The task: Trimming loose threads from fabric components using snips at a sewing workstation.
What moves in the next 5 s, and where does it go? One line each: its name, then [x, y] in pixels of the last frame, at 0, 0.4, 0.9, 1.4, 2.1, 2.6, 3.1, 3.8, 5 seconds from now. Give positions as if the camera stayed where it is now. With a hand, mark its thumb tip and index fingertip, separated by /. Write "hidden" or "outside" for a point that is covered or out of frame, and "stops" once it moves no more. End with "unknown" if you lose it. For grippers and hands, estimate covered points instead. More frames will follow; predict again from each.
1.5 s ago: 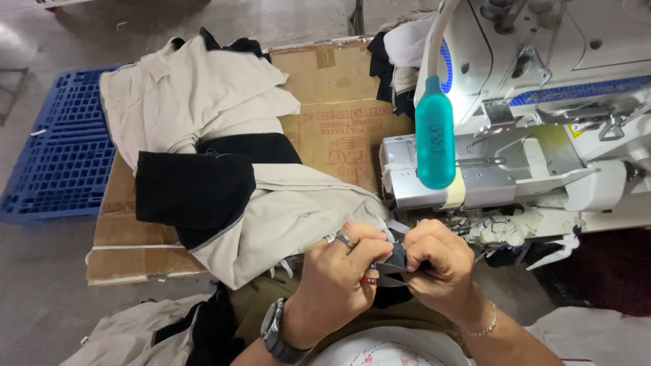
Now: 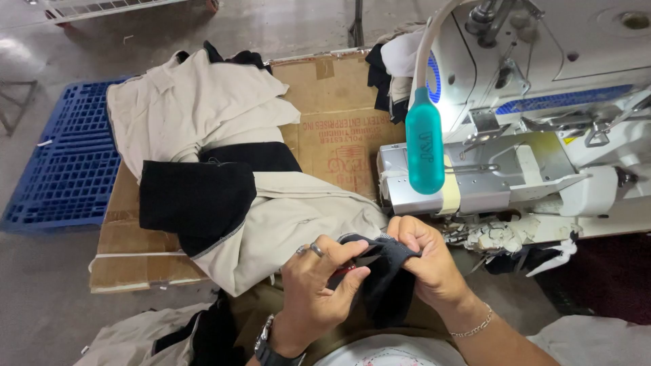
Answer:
red-handled thread snips: [352, 265] [344, 274] [352, 264] [364, 270] [302, 222] [313, 214] [329, 219] [328, 219] [336, 236]
beige garment with black sleeves: [303, 228] [301, 227] [303, 225] [299, 226] [293, 215] [293, 216] [297, 219] [288, 220] [291, 223]
left hand: [366, 266]/[365, 245] [370, 258]/[374, 245] [368, 263]/[366, 242] [367, 272]/[359, 236] [328, 214]/[327, 234] [356, 232]/[353, 224] [370, 236]/[365, 237] [368, 235]/[369, 230] [373, 248]/[367, 245]
right hand: [388, 256]/[418, 251] [384, 257]/[415, 254] [390, 249]/[418, 248] [391, 243]/[396, 230] [396, 245]/[398, 264] [398, 248]/[399, 261] [395, 258]/[386, 254] [406, 243]/[402, 249] [398, 253]/[387, 238]

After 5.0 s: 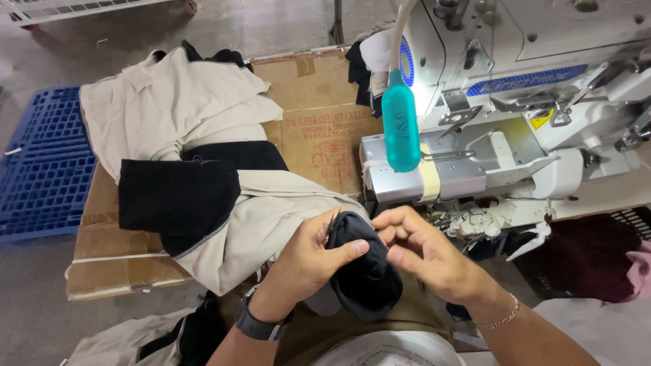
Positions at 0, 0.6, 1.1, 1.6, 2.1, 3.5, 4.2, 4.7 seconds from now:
red-handled thread snips: [330, 232] [322, 224] [370, 248] [345, 243] [325, 239] [334, 173] [338, 178] [337, 181]
beige garment with black sleeves: [285, 220] [288, 214] [304, 216] [308, 213] [303, 213] [330, 220] [333, 224] [333, 226]
left hand: [366, 242]/[361, 239] [359, 234]/[333, 192] [373, 251]/[374, 235] [358, 238]/[360, 228] [357, 237]/[344, 215] [356, 168]/[331, 190] [360, 174]/[341, 195] [360, 177]/[334, 200]
right hand: [392, 247]/[380, 233] [402, 240]/[381, 249] [402, 243]/[377, 250] [400, 242]/[383, 254] [400, 233]/[387, 240] [412, 270]/[403, 231] [414, 263]/[399, 228] [413, 251]/[389, 235]

